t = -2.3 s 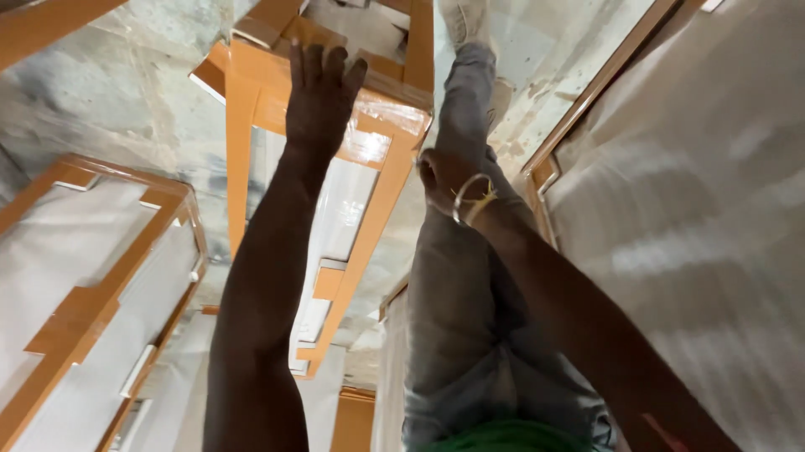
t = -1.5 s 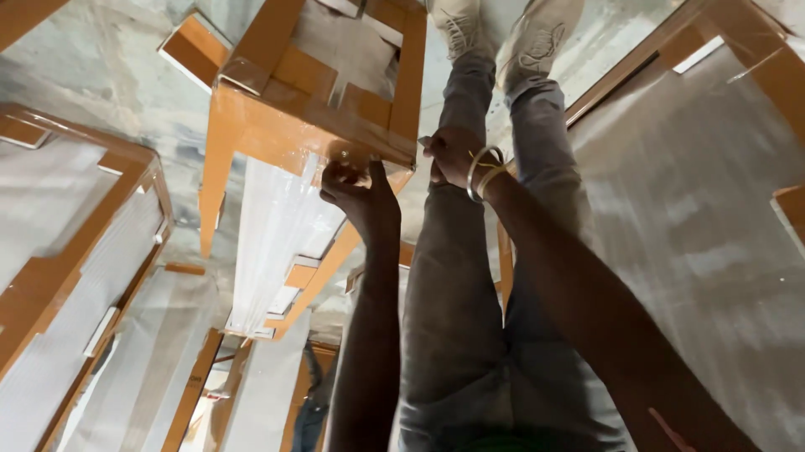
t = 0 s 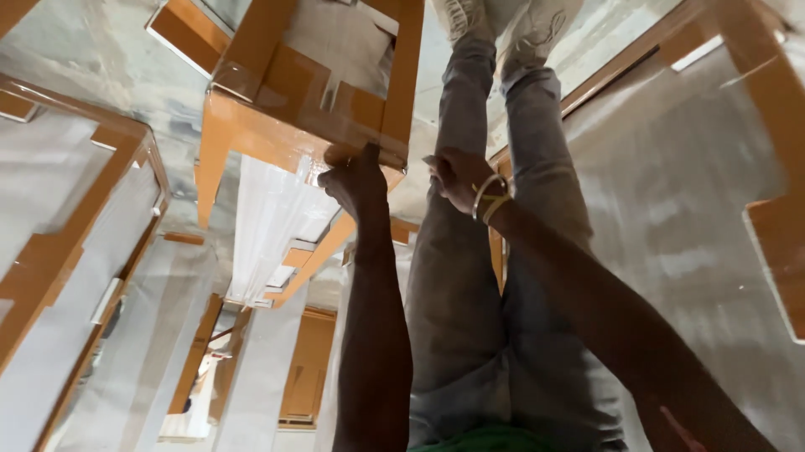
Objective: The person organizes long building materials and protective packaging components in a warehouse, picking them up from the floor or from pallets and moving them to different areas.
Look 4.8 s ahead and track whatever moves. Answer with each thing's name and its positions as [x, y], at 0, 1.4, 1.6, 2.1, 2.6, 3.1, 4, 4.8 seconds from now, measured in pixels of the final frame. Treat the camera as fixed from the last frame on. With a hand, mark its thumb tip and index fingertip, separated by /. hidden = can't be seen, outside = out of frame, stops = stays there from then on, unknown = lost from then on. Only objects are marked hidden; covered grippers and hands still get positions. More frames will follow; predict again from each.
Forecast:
small metal cutting blade: [429, 162] [382, 120] [337, 141] [297, 171] [312, 173] [290, 162] [354, 106] hidden
left hand: [374, 142]/[338, 173] [372, 153]/[353, 172] [376, 167]/[352, 181] [353, 178]/[353, 172] [357, 187]/[336, 189] [358, 180]/[339, 181] [366, 150]/[351, 159] [357, 162]/[352, 171]
right hand: [436, 164]/[439, 163] [386, 123]/[394, 136] [349, 139]/[349, 133] [317, 186]/[310, 151] [313, 175]/[313, 163] [295, 169]/[295, 158] [367, 104]/[362, 103] [338, 113]/[336, 103]

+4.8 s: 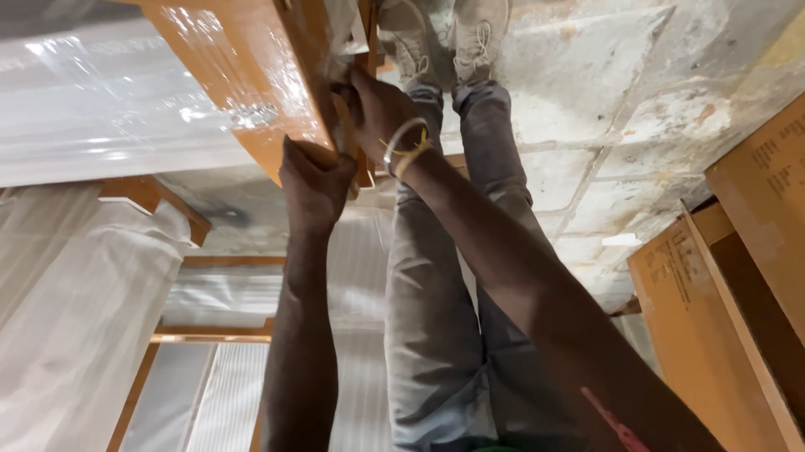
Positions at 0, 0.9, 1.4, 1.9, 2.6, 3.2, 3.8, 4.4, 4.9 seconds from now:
short orange cardboard edge strip: [292, 82] [263, 95] [216, 108] [334, 189] hidden hidden hidden hidden hidden
left hand: [348, 153]/[328, 155] [338, 203]/[315, 194] [302, 205]/[259, 189] [420, 299]/[382, 262] outside outside outside outside outside
right hand: [346, 91]/[348, 81] outside outside outside outside outside outside outside outside

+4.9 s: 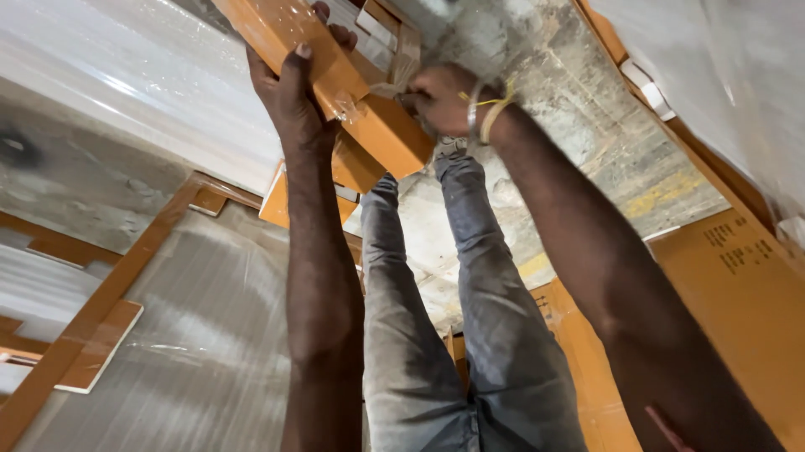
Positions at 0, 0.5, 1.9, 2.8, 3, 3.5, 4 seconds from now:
long orange cardboard edge strip: [321, 69] [286, 83] outside outside outside outside [136, 179]
long orange cardboard edge strip: hidden hidden outside outside outside outside [120, 118]
small metal cutting blade: [402, 98] hidden hidden [418, 276] [370, 271] [308, 155] [273, 91]
left hand: [305, 50]/[283, 9] [330, 117]/[303, 80] outside outside outside [168, 313]/[137, 302] [224, 248]/[212, 244]
right hand: [410, 103]/[413, 113] [461, 162]/[459, 162] [389, 368]/[423, 360] [407, 292]/[437, 282] [365, 287]/[397, 280] [282, 250]/[303, 243] [275, 115]/[281, 92]

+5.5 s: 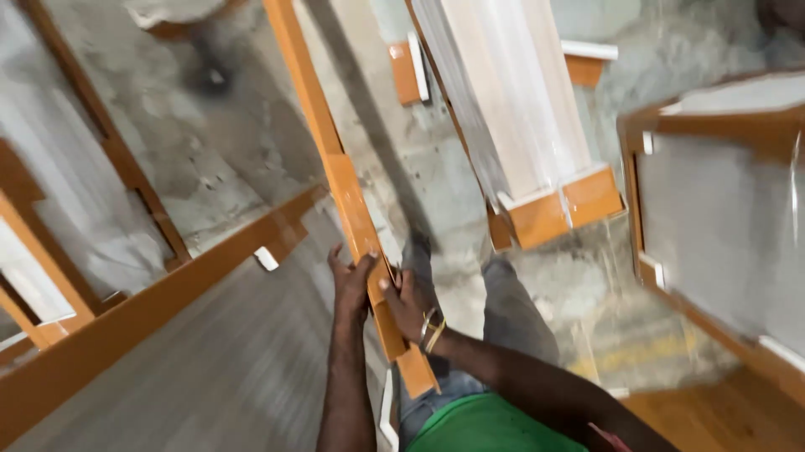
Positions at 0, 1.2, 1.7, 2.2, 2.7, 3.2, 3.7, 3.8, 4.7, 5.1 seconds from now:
long orange cardboard edge strip: [330, 151] [261, 92] outside outside outside hidden hidden hidden hidden hidden
long orange cardboard edge strip: [342, 188] [234, 86] outside outside hidden hidden hidden hidden hidden hidden
right hand: [383, 281]/[395, 282] [292, 184]/[296, 189] [253, 74]/[256, 75] outside outside outside outside outside outside outside

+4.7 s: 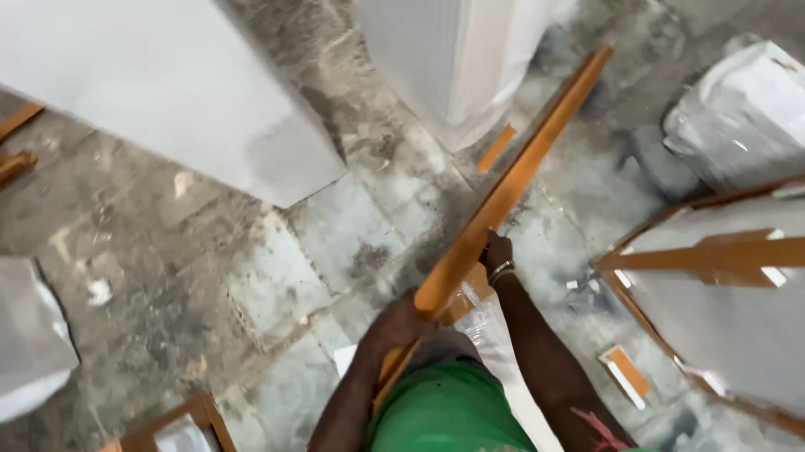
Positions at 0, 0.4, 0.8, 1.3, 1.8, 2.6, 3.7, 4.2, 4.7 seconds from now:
long orange cardboard edge strip: [506, 195] [473, 133] [428, 138] outside stops
long orange cardboard edge strip: [501, 191] [470, 131] [430, 142] [530, 123] stops
orange foam-lined corner protector: [496, 424] [496, 424] [496, 424] [496, 424] [496, 424] [496, 424] outside [505, 208] [495, 192]
left hand: [437, 324]/[416, 287] [377, 227]/[368, 197] [349, 198]/[348, 171] [389, 227]/[389, 217] [413, 271]/[411, 263] [442, 296]/[444, 269] [455, 324]/[448, 285] [460, 310]/[458, 279] [448, 320]/[446, 277]
right hand: [491, 226]/[488, 237] [476, 297]/[468, 298] [430, 335]/[432, 344] [418, 345]/[417, 356] [437, 435]/[433, 443] [473, 431]/[465, 429] [533, 419]/[535, 422] [550, 245]/[555, 249] [510, 368]/[507, 377]

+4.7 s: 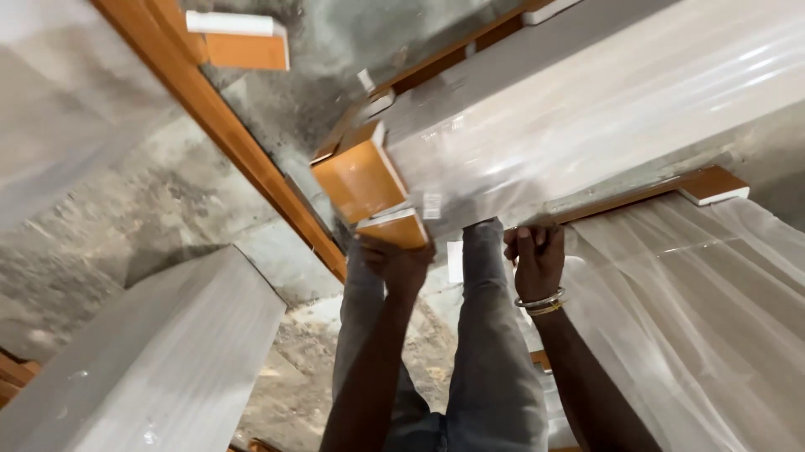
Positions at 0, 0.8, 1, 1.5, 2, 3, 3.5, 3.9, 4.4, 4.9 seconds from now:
left hand: [428, 241]/[361, 239] [406, 266]/[376, 242] [396, 268]/[372, 258] [551, 244]/[538, 246] [774, 185]/[730, 189] outside outside outside outside outside
right hand: [521, 229]/[534, 237] [639, 321]/[643, 322] [655, 338]/[664, 338] [768, 304]/[772, 307] outside outside outside outside outside outside

